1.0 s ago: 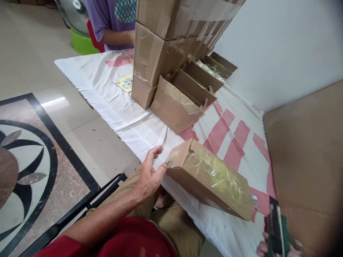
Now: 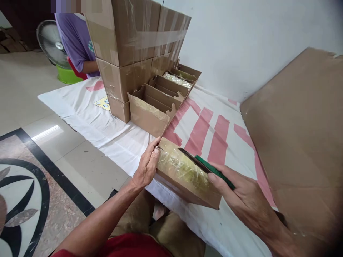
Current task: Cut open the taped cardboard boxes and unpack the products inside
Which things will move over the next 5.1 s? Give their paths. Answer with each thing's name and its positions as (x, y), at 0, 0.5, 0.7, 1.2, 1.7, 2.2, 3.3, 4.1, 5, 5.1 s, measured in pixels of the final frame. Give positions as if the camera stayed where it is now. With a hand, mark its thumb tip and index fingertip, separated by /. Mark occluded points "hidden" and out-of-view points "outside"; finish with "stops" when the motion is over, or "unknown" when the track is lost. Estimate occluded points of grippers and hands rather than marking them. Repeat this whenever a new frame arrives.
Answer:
taped plain cardboard box: (188, 173) (186, 174) (185, 175) (183, 173) (183, 173) (184, 176) (189, 182) (184, 177) (183, 180) (186, 181)
green utility knife: (209, 168) (187, 159) (183, 157) (192, 164) (226, 185) (240, 197) (247, 228) stops
left hand: (157, 148)/(160, 138) (157, 148)/(160, 140) (159, 149)/(164, 144) (156, 150)/(162, 144) (157, 151)/(162, 145) (159, 154)/(163, 146) (165, 169)/(158, 157) (162, 176)/(158, 177) (160, 176)/(159, 161) (160, 175)/(159, 161)
right hand: (210, 172)/(202, 165) (190, 161)/(182, 158) (188, 161)/(184, 161) (196, 166)/(195, 169) (230, 186)/(231, 192) (246, 199)/(252, 209) (249, 212)/(241, 198) (220, 156)/(214, 153) (213, 208)/(217, 204) (231, 215)/(232, 215)

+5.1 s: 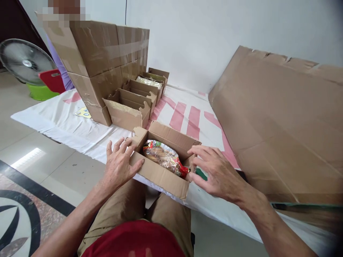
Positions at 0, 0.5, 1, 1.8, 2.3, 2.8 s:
taped plain cardboard box: (162, 158) (165, 160) (165, 170) (171, 174) stops
red bag of rice crackers: (164, 157) (164, 157) (172, 144) (202, 163) (249, 112) (259, 78)
left hand: (141, 158)/(139, 148) (145, 163)/(140, 152) (145, 161)/(140, 150) (151, 144)/(149, 122) (184, 100)/(173, 87) (184, 81)/(166, 58)
right hand: (191, 170)/(192, 171) (197, 165)/(193, 166) (192, 139)/(191, 145) outside/(237, 127) (286, 121)/(265, 104) (280, 118)/(257, 110)

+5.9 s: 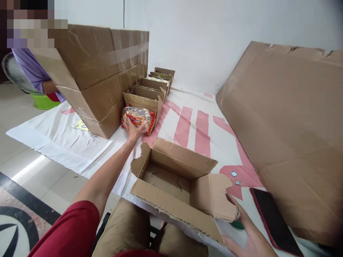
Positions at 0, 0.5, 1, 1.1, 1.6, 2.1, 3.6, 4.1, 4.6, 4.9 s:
taped plain cardboard box: (177, 187) (176, 181) (174, 175) (173, 174) (172, 173) (170, 173) (136, 178) (117, 216) (117, 180) (138, 139)
left hand: (143, 126)/(127, 116) (133, 176)/(137, 160) (141, 180)/(141, 172) (139, 179)/(138, 166) (143, 177)/(141, 160) (142, 178)/(140, 167) (100, 185)/(101, 176) unknown

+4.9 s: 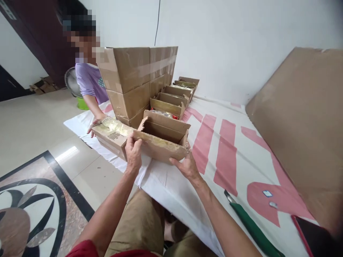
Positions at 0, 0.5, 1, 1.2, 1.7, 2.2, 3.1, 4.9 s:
taped plain cardboard box: (162, 138) (166, 133) (162, 131) (161, 130) (160, 130) (157, 130) (152, 129) (151, 127)
left hand: (140, 139)/(138, 133) (149, 132)/(139, 123) (154, 139)/(143, 127) (153, 141)/(142, 127) (133, 139)/(136, 139) (132, 149)/(139, 147) unknown
right hand: (169, 158)/(182, 138) (171, 146)/(180, 137) (169, 143)/(176, 135) (168, 143)/(175, 136) (167, 144)/(174, 137) (164, 143)/(172, 136) (163, 151)/(167, 143) (165, 152)/(165, 144)

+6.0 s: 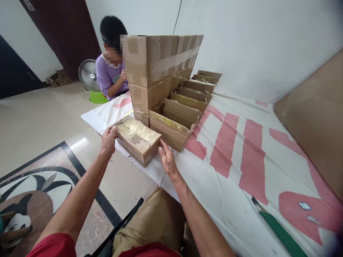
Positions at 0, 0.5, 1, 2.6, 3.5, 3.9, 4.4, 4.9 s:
taped cardboard box with printed text: (137, 139) (200, 175) (205, 177) (210, 182) (227, 195) (231, 192) stops
left hand: (119, 126)/(118, 128) (177, 160)/(168, 151) (192, 169)/(181, 160) (193, 170)/(183, 163) (185, 214)/(183, 190) (180, 184)/(186, 178) (181, 182)/(185, 179) (185, 180)/(183, 179)
right hand: (160, 147)/(158, 138) (252, 196)/(233, 179) (263, 217)/(255, 213) (251, 218)/(242, 209) (283, 225)/(269, 207) (281, 224)/(270, 208) stops

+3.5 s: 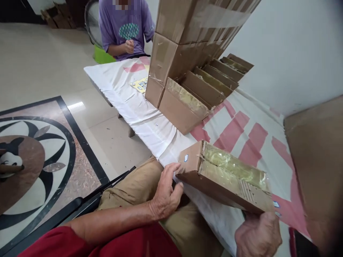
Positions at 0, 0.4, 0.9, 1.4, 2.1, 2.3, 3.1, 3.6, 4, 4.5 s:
taped cardboard box with printed text: (225, 178) (226, 178) (226, 178) (225, 178) (225, 177) (231, 184) stops
small blue-edged white sticker: (186, 158) (186, 158) (186, 159) (186, 158) (179, 160) (207, 203) outside outside outside (292, 222)
left hand: (180, 185)/(184, 165) (179, 161)/(187, 157) (180, 160)/(185, 158) (186, 158)/(185, 157) (181, 161)/(176, 161) (206, 198)/(197, 196) outside/(245, 226) (243, 255)/(238, 254) (224, 243)/(219, 237) (200, 231)/(199, 232)
right hand: (267, 211)/(257, 196) (267, 210)/(259, 197) (267, 210)/(257, 198) (267, 211)/(259, 198) (268, 208)/(258, 187) (255, 231)/(250, 208) (253, 252)/(245, 252) outside/(251, 252) outside/(311, 255) (289, 212)/(291, 215)

